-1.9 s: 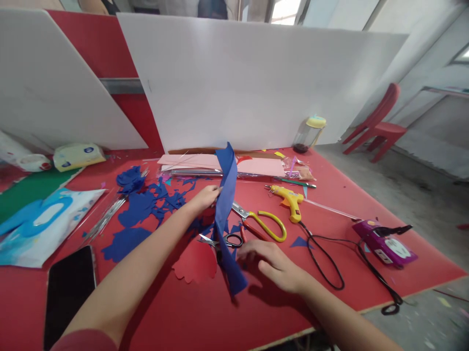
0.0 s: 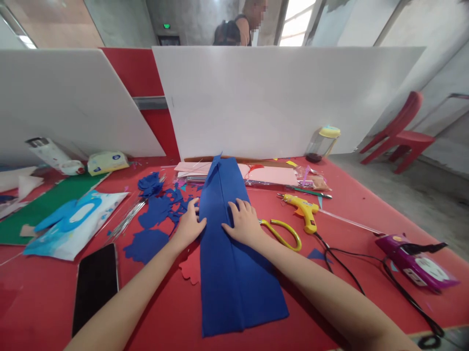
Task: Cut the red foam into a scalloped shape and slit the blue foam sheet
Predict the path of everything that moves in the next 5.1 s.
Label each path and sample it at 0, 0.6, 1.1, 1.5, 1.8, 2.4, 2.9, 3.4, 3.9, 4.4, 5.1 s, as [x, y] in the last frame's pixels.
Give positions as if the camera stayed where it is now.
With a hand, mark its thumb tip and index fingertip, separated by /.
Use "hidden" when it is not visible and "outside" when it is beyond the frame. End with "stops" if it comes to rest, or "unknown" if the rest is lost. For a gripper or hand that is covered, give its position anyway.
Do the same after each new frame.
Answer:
blue foam sheet: [233, 239] [234, 244] [227, 237] [227, 220] [231, 224] [226, 252] [225, 264] [232, 248] [235, 227] [230, 227] [234, 228]
left hand: [206, 218]/[201, 202] [207, 222]/[216, 204] [202, 217]/[211, 195] [193, 213]/[186, 186] [194, 217]/[188, 193] [201, 216]/[204, 201] [197, 212]/[198, 197] [191, 207]/[187, 190] [187, 206]/[182, 188] [186, 206]/[179, 187] [210, 231]/[210, 211]
right hand: [224, 224]/[230, 204] [235, 219]/[228, 211] [245, 217]/[244, 219] [255, 196]/[248, 184] [261, 199]/[252, 186] [239, 235]/[235, 233] [229, 243]/[225, 233] [245, 218]/[244, 203] [259, 198]/[254, 182] [255, 204]/[256, 189] [286, 225]/[279, 222]

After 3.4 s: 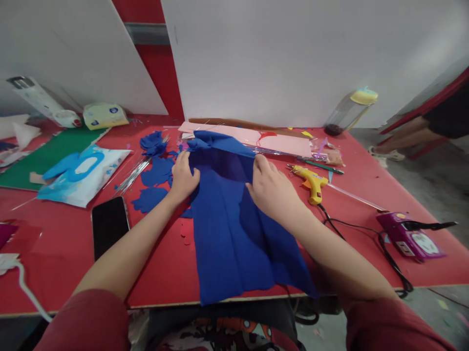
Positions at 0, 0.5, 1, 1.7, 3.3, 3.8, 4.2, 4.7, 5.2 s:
blue foam sheet: [234, 210] [239, 191] [234, 192] [238, 192] [233, 171] [233, 177] [228, 173] [232, 182] [234, 192]
black-handled scissors: hidden hidden hidden hidden [238, 223] [243, 220] [246, 219] [274, 274] [271, 308]
left hand: [195, 169]/[191, 152] [191, 168]/[185, 149] [190, 168]/[183, 148] [214, 193]/[215, 174] [228, 219]/[236, 196] [225, 218]/[235, 201] [214, 208]/[225, 196] [209, 203]/[222, 199] [213, 253]/[208, 252]
right hand: [252, 181]/[252, 168] [270, 161]/[266, 144] [263, 170]/[266, 155] [291, 193]/[284, 191] unknown

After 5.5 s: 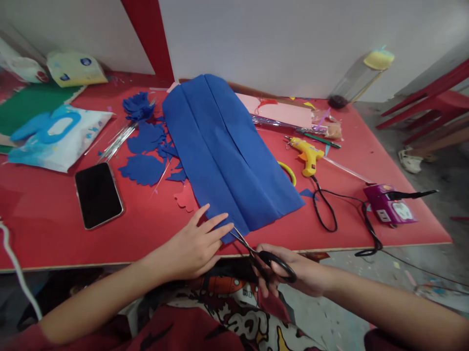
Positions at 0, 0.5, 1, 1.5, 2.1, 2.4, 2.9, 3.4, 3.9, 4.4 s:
blue foam sheet: [227, 156] [222, 149] [220, 155] [217, 154] stops
black-handled scissors: [258, 257] [253, 263] [253, 265] [247, 259] [245, 257] [244, 257] [244, 257] [244, 256] [245, 254] [243, 251]
left hand: [221, 256]/[215, 248] [207, 240]/[212, 230] [204, 249]/[204, 244] [203, 248]/[204, 244] [201, 245]/[203, 243] [201, 244]/[203, 242] [198, 243]/[203, 240] [198, 244]/[200, 242] [200, 245]/[197, 247] [214, 254]/[217, 241]
right hand: [271, 266]/[261, 268] [261, 266]/[254, 278] [266, 261]/[255, 277] [255, 256]/[248, 270] [251, 255]/[244, 271] [251, 255]/[244, 272] [252, 254]/[245, 271] [253, 253]/[250, 271] [253, 252]/[253, 265] [252, 248]/[249, 260]

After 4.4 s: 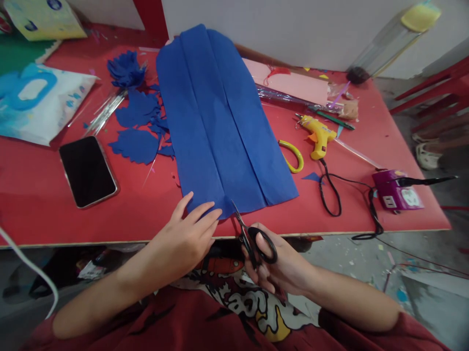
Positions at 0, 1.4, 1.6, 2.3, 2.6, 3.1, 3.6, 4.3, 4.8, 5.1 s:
black-handled scissors: [246, 233] [240, 229] [241, 230] [239, 227] [237, 226] [236, 227] [235, 225] [233, 220] [231, 220] [230, 217]
left hand: [215, 236]/[217, 223] [211, 237]/[216, 224] [210, 236]/[216, 224] [209, 235]/[214, 225] [208, 235]/[214, 224] [207, 235]/[213, 223] stops
right hand: [256, 231]/[251, 242] [245, 229]/[247, 235] [250, 224]/[244, 234] [245, 220]/[241, 232] [245, 219]/[237, 229] [241, 224]/[241, 235] [236, 218]/[240, 230] [236, 211]/[234, 232] [231, 215]/[234, 229] [231, 208]/[230, 225]

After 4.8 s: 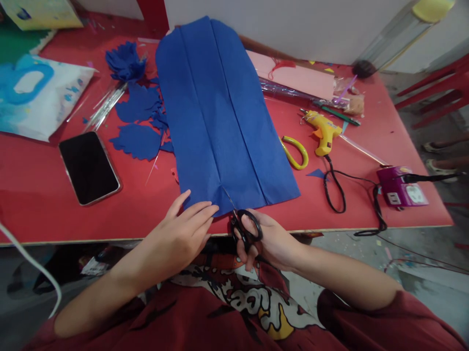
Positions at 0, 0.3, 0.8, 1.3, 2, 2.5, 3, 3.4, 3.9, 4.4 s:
black-handled scissors: [237, 216] [237, 214] [234, 213] [232, 207] [230, 209] [230, 211] [230, 208] [230, 208] [229, 205] [229, 205]
right hand: [239, 212]/[241, 226] [239, 205]/[236, 222] [235, 209]/[238, 222] [236, 198]/[227, 213] [227, 213]/[233, 215] [226, 219]/[238, 215] [232, 202]/[232, 212] [231, 205]/[236, 212] [229, 203]/[235, 209] [229, 198]/[230, 208]

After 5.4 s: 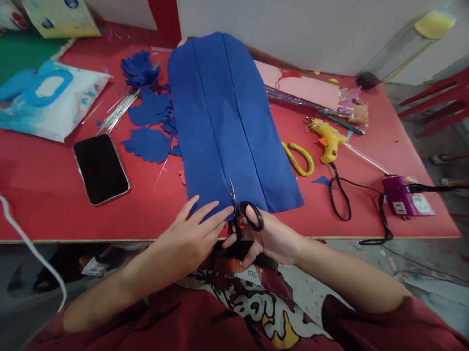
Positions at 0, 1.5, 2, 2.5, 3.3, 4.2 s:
left hand: [215, 239]/[225, 226] [215, 242]/[224, 227] [216, 242]/[223, 228] [207, 235]/[213, 224] [199, 208]/[203, 178] [205, 205]/[201, 185]
right hand: [244, 204]/[235, 214] [240, 205]/[242, 212] [239, 209]/[242, 214] [249, 207]/[238, 217] [246, 214]/[250, 226] [241, 208]/[249, 218]

